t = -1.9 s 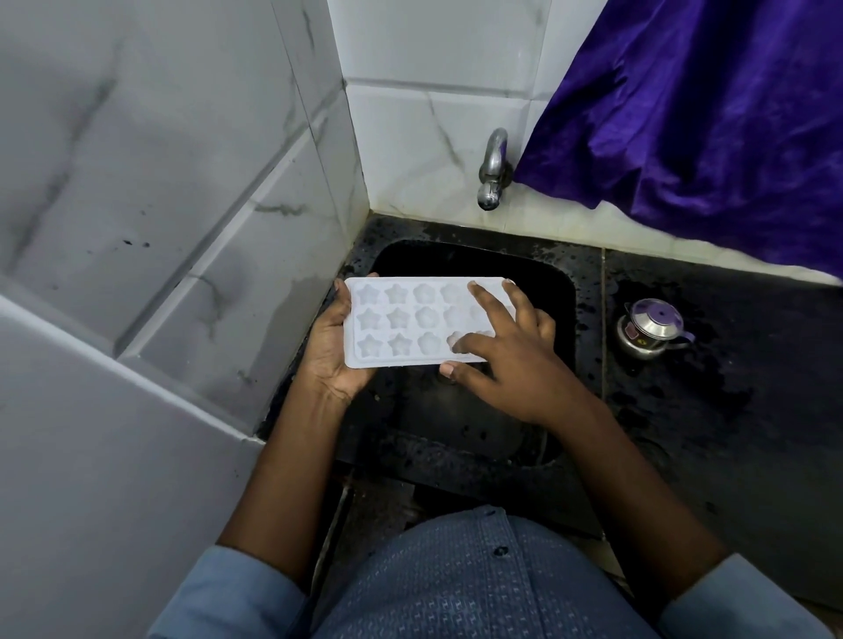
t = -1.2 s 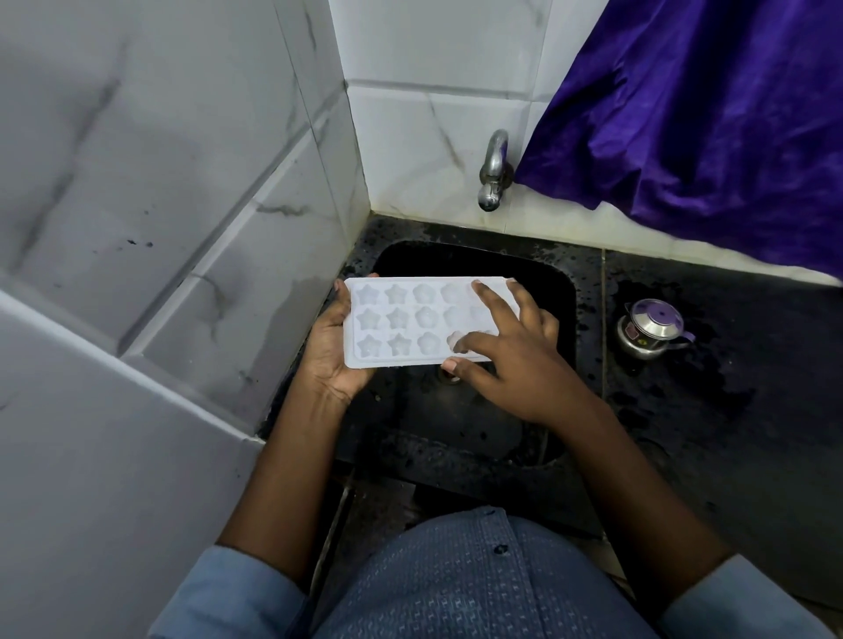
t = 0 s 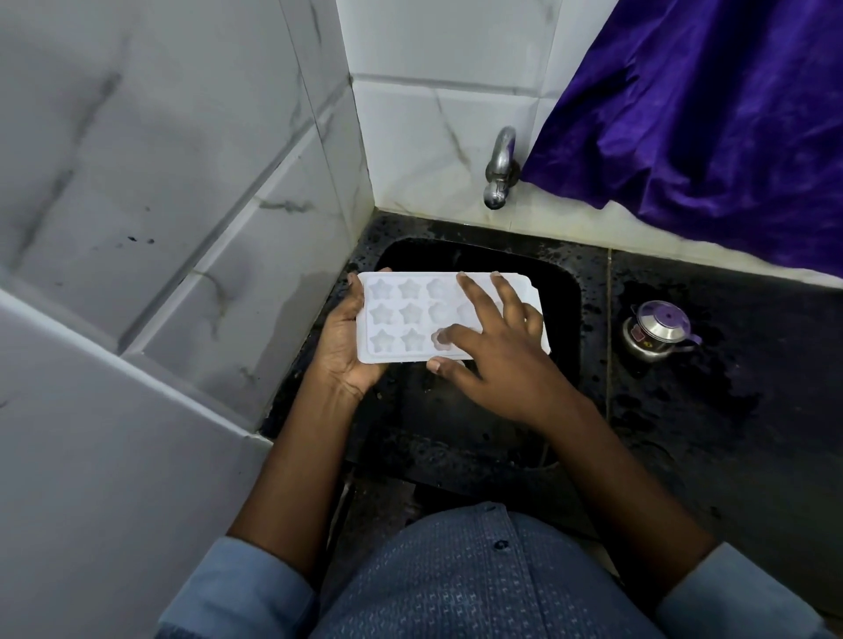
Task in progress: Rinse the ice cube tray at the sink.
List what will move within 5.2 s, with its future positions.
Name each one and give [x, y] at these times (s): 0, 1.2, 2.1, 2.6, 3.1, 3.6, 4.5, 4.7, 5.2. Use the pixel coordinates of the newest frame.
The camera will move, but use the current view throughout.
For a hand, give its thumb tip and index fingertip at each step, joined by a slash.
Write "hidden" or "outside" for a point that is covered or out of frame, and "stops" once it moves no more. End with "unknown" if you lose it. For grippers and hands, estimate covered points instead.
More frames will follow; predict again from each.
left hand: [372, 276]/[404, 286] [370, 275]/[407, 285] [375, 279]/[406, 288] [374, 279]/[408, 283] [375, 276]/[402, 286] [377, 281]/[405, 289] [386, 274]/[415, 290] [386, 274]/[421, 290] [386, 271]/[409, 289]
right hand: [434, 361]/[437, 343] [428, 368]/[433, 348] [427, 361]/[436, 340] [404, 375]/[409, 350] [408, 366]/[411, 343] [409, 371]/[414, 352] [389, 377]/[390, 346] stops

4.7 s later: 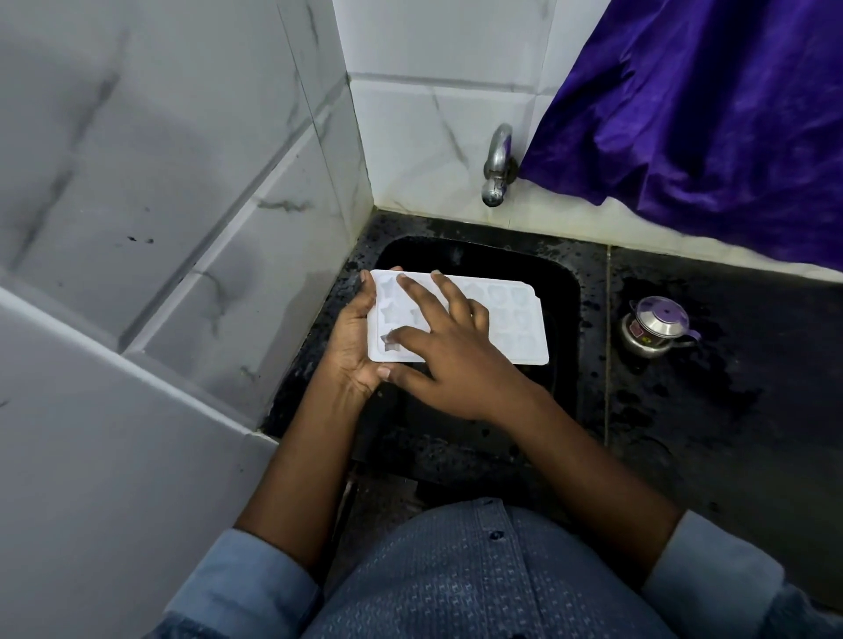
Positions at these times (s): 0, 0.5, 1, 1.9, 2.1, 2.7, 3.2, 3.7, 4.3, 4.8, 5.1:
white ice cube tray: [456, 318] [456, 314] [455, 314] [481, 280] [484, 254] [481, 240] [480, 231] [468, 256] [461, 276] [441, 258] [444, 253]
left hand: [384, 272]/[419, 288] [384, 269]/[407, 287] [382, 270]/[410, 284] [399, 240]/[428, 260] [403, 215]/[428, 232] [367, 195]/[409, 212] [369, 196]/[398, 202] [361, 198]/[394, 210] [394, 234]/[417, 247] [372, 226]/[399, 239] [369, 226]/[400, 237]
right hand: [384, 368]/[388, 345] [382, 373]/[385, 345] [380, 367]/[387, 344] [555, 263]/[555, 268] [562, 245]/[566, 241] [581, 267]/[574, 246] [584, 262]/[577, 241] [566, 270]/[557, 254] [527, 273]/[530, 266] [498, 185]/[495, 199] [500, 189]/[494, 196]

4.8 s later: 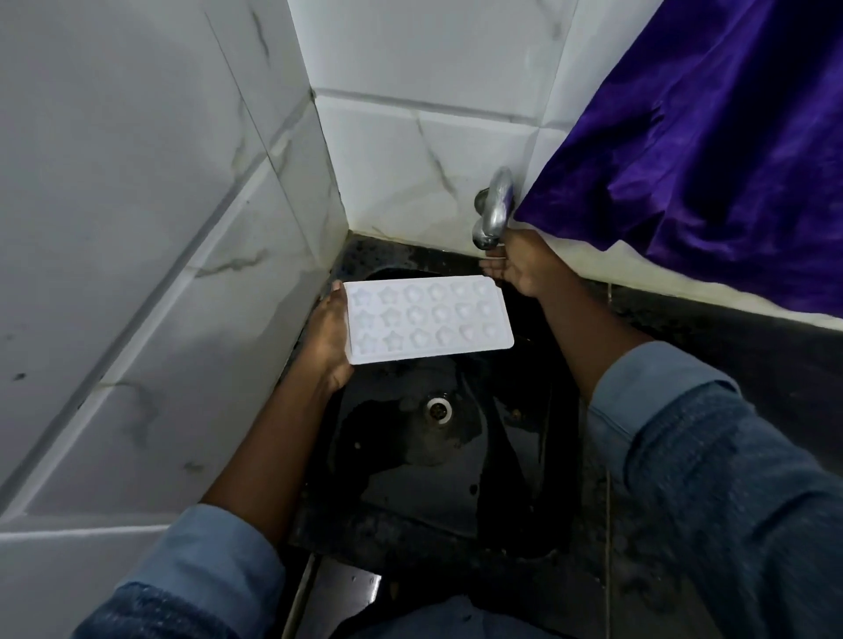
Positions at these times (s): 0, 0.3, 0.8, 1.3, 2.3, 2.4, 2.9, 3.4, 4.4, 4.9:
white ice cube tray: [427, 319] [430, 312] [442, 310] [439, 310] [521, 306] [534, 307] [509, 278] [430, 277] [501, 300] [440, 311]
left hand: [344, 283]/[377, 294] [340, 283]/[378, 291] [355, 277]/[394, 287] [354, 275]/[396, 287] [437, 267]/[474, 286] [451, 270]/[486, 288] [429, 245]/[465, 257] [359, 249]/[390, 254] [422, 271]/[460, 286] [361, 285]/[409, 289]
right hand: [493, 228]/[488, 239] [495, 232]/[488, 237] [503, 248]/[496, 271] [518, 259]/[505, 281] [595, 287]/[591, 278] [608, 287]/[603, 277] [582, 259]/[580, 251] [505, 269]/[502, 257] [573, 274]/[570, 266] [511, 286]/[507, 274]

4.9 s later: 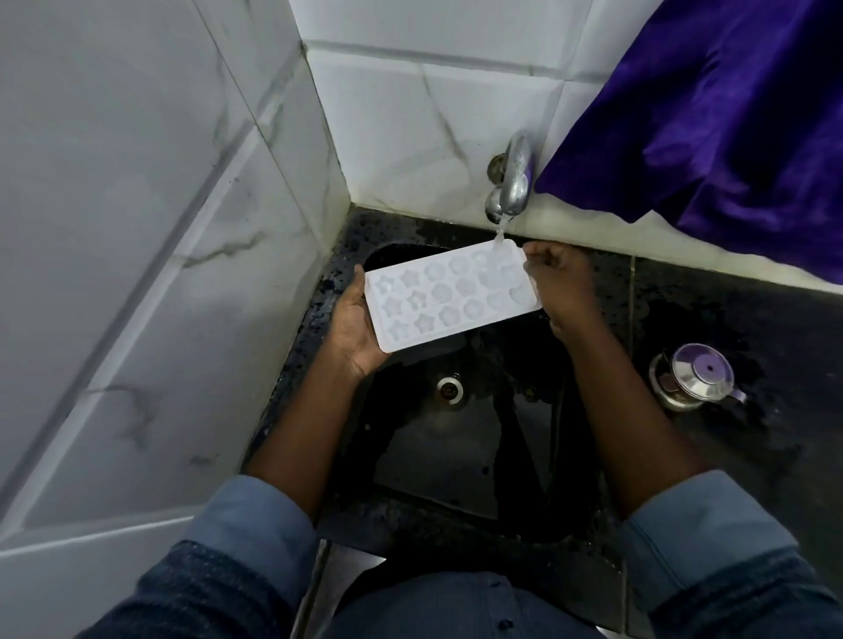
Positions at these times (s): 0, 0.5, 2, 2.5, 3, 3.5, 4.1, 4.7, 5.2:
white ice cube tray: [450, 294] [514, 296] [487, 275] [464, 304] [449, 333] [454, 354] [457, 364] [462, 349] [469, 342]
left hand: [365, 267]/[417, 271] [427, 266]/[474, 283] [384, 248]/[463, 267] [366, 282]/[435, 297] [344, 317]/[422, 331] [340, 340]/[432, 353] [338, 354]/[436, 356] [339, 338]/[437, 338] [373, 311]/[450, 330]
right hand: [528, 265]/[523, 251] [599, 259]/[593, 253] [428, 310]/[436, 267] [393, 367]/[404, 306] [386, 422]/[383, 350] [396, 451]/[389, 373] [404, 457]/[401, 374] [415, 421]/[401, 350] [422, 411]/[412, 346]

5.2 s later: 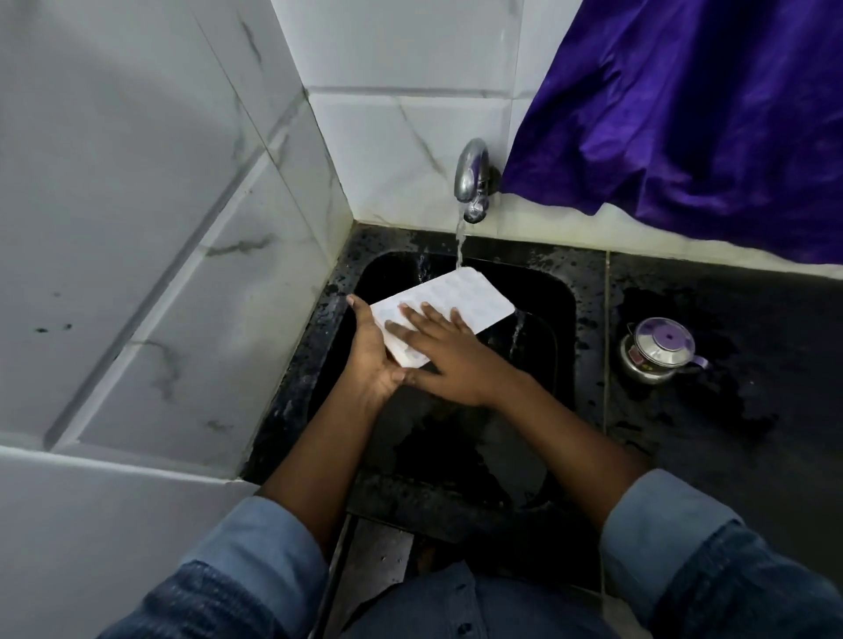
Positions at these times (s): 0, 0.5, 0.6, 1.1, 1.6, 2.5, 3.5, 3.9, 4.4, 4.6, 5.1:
white ice cube tray: [440, 314] [453, 292] [455, 298] [501, 292] [477, 297] [424, 275] [521, 262] [482, 253] [452, 267] [450, 282] [451, 289]
left hand: [356, 288]/[426, 308] [435, 268]/[451, 273] [433, 278]/[440, 276] [425, 282]/[434, 286] [420, 300]/[422, 296] [379, 276]/[372, 275] [458, 263]/[492, 264] [422, 251]/[457, 253] [375, 262]/[442, 265] [371, 272]/[438, 271] [373, 277]/[442, 272]
right hand: [399, 372]/[391, 319] [456, 304]/[471, 280] [476, 299]/[490, 284] [550, 303]/[544, 297] [524, 315]/[534, 297] [462, 262]/[462, 265] [476, 312]/[476, 291] [463, 288]/[468, 267] [405, 335]/[411, 286] [440, 287]/[465, 249] [449, 281]/[480, 249]

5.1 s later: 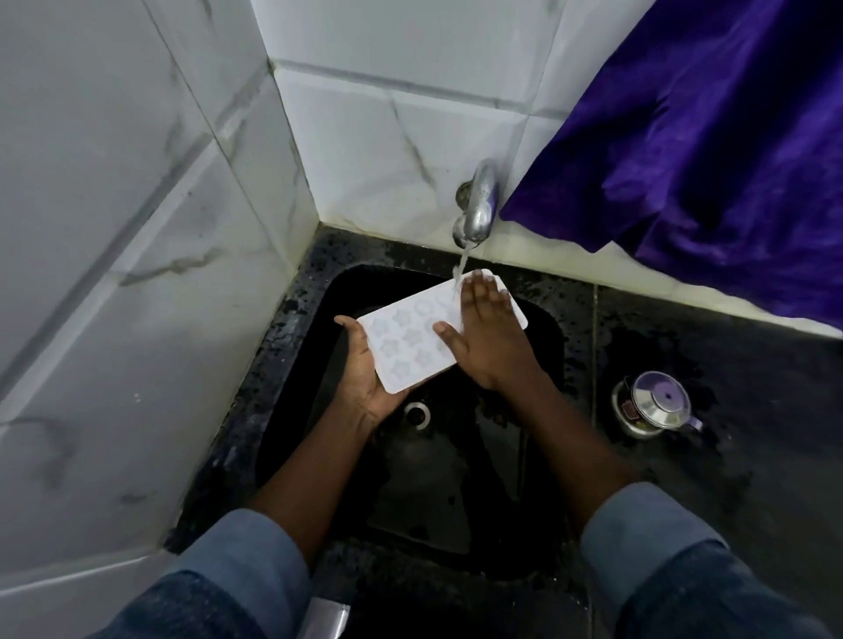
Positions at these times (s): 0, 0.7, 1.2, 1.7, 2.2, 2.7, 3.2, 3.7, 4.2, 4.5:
white ice cube tray: [440, 328] [435, 319] [435, 324] [420, 336] [434, 375] [437, 395] [432, 395] [410, 388] [426, 378] [455, 374]
left hand: [348, 310]/[431, 308] [342, 299]/[422, 309] [335, 304]/[407, 304] [318, 317]/[395, 313] [328, 362]/[405, 355] [335, 391]/[423, 370] [341, 384]/[426, 369] [304, 370]/[380, 367] [322, 344]/[354, 360] [312, 362]/[360, 346]
right hand: [439, 321]/[472, 280] [382, 389]/[384, 327] [473, 228]/[474, 240] [467, 271]/[480, 265] [413, 373]/[432, 325] [432, 350]/[473, 322] [406, 344]/[462, 329] [485, 357]/[481, 348] [508, 364]/[509, 356] [552, 373]/[562, 372]

